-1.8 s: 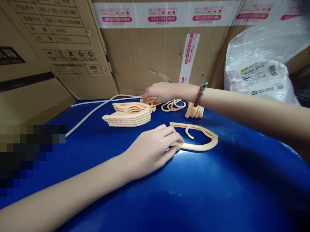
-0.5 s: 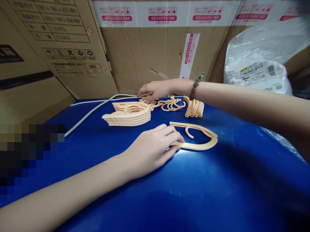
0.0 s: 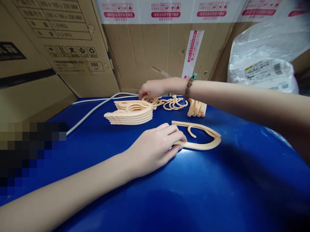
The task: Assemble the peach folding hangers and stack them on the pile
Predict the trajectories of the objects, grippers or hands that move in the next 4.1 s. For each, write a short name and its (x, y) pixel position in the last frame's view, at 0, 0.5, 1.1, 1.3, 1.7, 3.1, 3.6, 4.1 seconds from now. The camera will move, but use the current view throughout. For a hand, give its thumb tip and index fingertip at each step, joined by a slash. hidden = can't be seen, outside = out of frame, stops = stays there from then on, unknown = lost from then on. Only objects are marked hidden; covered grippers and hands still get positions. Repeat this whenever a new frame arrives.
peach curved hanger end piece: hidden hidden hidden hidden hidden (200, 124) (194, 140) (168, 136)
peach curved hanger end piece: hidden hidden hidden hidden hidden hidden (179, 120) (160, 113)
peach curved hanger end piece: hidden hidden hidden hidden hidden (185, 104) (177, 105) (171, 106)
left hand: (183, 145)/(184, 145) (182, 146)/(184, 146) (182, 145)/(184, 145) (182, 146)/(184, 145) (182, 145)/(184, 145) (182, 115)/(176, 105) (182, 128)/(180, 132) (174, 118)/(173, 131)
right hand: (148, 101)/(141, 101) (144, 99)/(142, 101) (148, 100)/(141, 99) (148, 101)/(140, 98) (148, 100)/(142, 97) (194, 102)/(196, 98) (183, 121)/(182, 114) (173, 97)/(163, 102)

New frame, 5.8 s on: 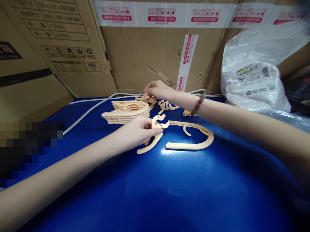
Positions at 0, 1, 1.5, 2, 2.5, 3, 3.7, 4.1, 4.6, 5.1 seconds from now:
peach folding hanger body with hook: (192, 135) (189, 133) (194, 132) (197, 125) (197, 123) (195, 126) (190, 130) (193, 128) stops
peach curved hanger end piece: (153, 141) (159, 135) (167, 128) (161, 132) (171, 136) (170, 139) (172, 142) (170, 143) (168, 145) (168, 146)
peach curved hanger end piece: (156, 121) (165, 123) (166, 120) (166, 128) stops
left hand: (167, 131)/(157, 139) (165, 126)/(162, 131) (165, 124)/(162, 130) (166, 133)/(156, 139) (170, 138)/(164, 146) (174, 143)/(164, 141) (173, 144)/(159, 144) (173, 145)/(162, 148) stops
right hand: (145, 90)/(143, 92) (183, 148)/(184, 149) (187, 151)/(184, 146) (189, 141)/(185, 136) (189, 143)/(185, 140) (188, 145)/(185, 143) (187, 148)/(184, 148) (188, 148)/(186, 146) (187, 149)/(188, 148) (186, 149)/(185, 147)

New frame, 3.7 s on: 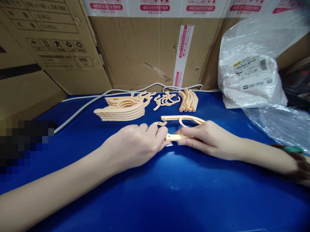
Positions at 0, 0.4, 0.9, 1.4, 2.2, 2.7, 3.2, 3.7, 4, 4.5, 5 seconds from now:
peach curved hanger end piece: (165, 138) (162, 139) (161, 141) (161, 142) (159, 145) (159, 138) (159, 146) (165, 131) (169, 122) (174, 132) (177, 137)
left hand: (166, 139)/(152, 140) (166, 141)/(155, 144) (165, 142)/(154, 146) (164, 141)/(155, 145) (163, 142)/(154, 148) (162, 137)/(154, 141) (164, 144)/(154, 147) (161, 155)/(163, 155) (159, 140)/(168, 141) (157, 134)/(164, 135) (167, 140)/(163, 138)
right hand: (180, 143)/(178, 144) (181, 143)/(180, 142) (180, 144)/(182, 143) (180, 145)/(180, 143) (180, 144)/(177, 141) (192, 117)/(189, 123) (185, 126)/(181, 130) (184, 121)/(180, 122) (191, 117)/(183, 117) (191, 118)/(183, 118) (189, 121)/(180, 121)

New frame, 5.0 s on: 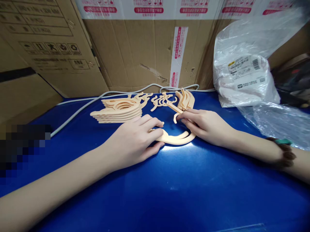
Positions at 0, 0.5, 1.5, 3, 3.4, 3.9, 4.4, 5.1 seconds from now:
peach folding hanger body with hook: (181, 126) (180, 127) (180, 131) (169, 138) (160, 142) (155, 139) stops
peach curved hanger end piece: (172, 138) (172, 140) (171, 141) (157, 132) (153, 128) (162, 128) stops
peach curved hanger end piece: (159, 124) (159, 124) (159, 124) (159, 124) (159, 124) (175, 125) (187, 117) (182, 131)
left hand: (163, 140)/(160, 139) (165, 142)/(161, 138) (164, 143)/(164, 140) (160, 133)/(155, 125) (155, 134)/(154, 127) (155, 133)/(157, 131) unknown
right hand: (185, 121)/(176, 121) (183, 124)/(180, 127) (180, 130)/(180, 133) (179, 162)/(166, 139) (181, 131)/(168, 113) (178, 128)/(181, 127) (192, 102)/(193, 109) (181, 131)/(181, 137)

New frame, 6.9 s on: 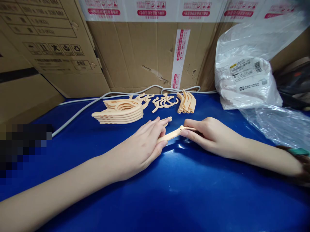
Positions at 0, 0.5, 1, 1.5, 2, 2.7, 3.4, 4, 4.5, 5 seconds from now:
peach folding hanger body with hook: (165, 133) (166, 136) (167, 136) (167, 138) (168, 139) (169, 140) (169, 142) (166, 146) (162, 149) (161, 148)
peach curved hanger end piece: hidden (163, 127) (164, 128) (165, 129) (166, 130) (167, 132) (167, 132) (169, 132) (166, 129) (165, 128)
peach curved hanger end piece: (187, 129) (189, 133) (189, 135) (190, 137) (192, 140) (194, 142) (194, 145) (196, 154) (199, 161) (194, 152)
left hand: (166, 142)/(168, 137) (168, 146)/(172, 139) (169, 146)/(174, 141) (170, 148)/(172, 144) (170, 149)/(170, 148) (170, 150)/(170, 150) (170, 151)/(170, 151) (169, 148)/(171, 148) (167, 143)/(171, 128) (164, 145)/(170, 127)
right hand: (179, 134)/(190, 139) (181, 139)/(193, 143) (183, 141)/(192, 140) (185, 142)/(194, 140) (184, 144)/(196, 143) (183, 146)/(198, 145) (184, 147)/(198, 147) (185, 159)/(201, 157) (189, 180)/(201, 166) (188, 179)/(196, 164)

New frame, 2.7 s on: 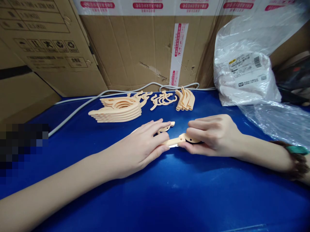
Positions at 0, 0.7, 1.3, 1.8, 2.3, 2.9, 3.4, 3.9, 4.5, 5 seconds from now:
peach folding hanger body with hook: (167, 138) (166, 140) (163, 143) (159, 147) (159, 146) (159, 143) (157, 144) (157, 144) (159, 140) (160, 139)
peach curved hanger end piece: (164, 130) (164, 130) (167, 129) (163, 127) (162, 125) (161, 121) (158, 119) (158, 120) (162, 121) (165, 126)
peach curved hanger end piece: (191, 139) (192, 142) (193, 151) (196, 158) (192, 149) (189, 142) (173, 144) (178, 155) (178, 142) (177, 139)
left hand: (168, 148)/(168, 148) (167, 149)/(168, 148) (166, 145)/(168, 146) (165, 141)/(168, 125) (162, 142)/(168, 124) (162, 139)/(165, 121) (162, 136)/(163, 122) (162, 136)/(164, 122) (163, 140)/(166, 124) (164, 141)/(169, 126)
right hand: (181, 144)/(196, 142) (181, 144)/(196, 144) (182, 156)/(199, 154) (187, 177)/(199, 163) (185, 176)/(194, 161) (186, 181)/(185, 148) (180, 171)/(178, 155) (181, 173)/(176, 157) (178, 153)/(175, 142) (177, 148)/(176, 141)

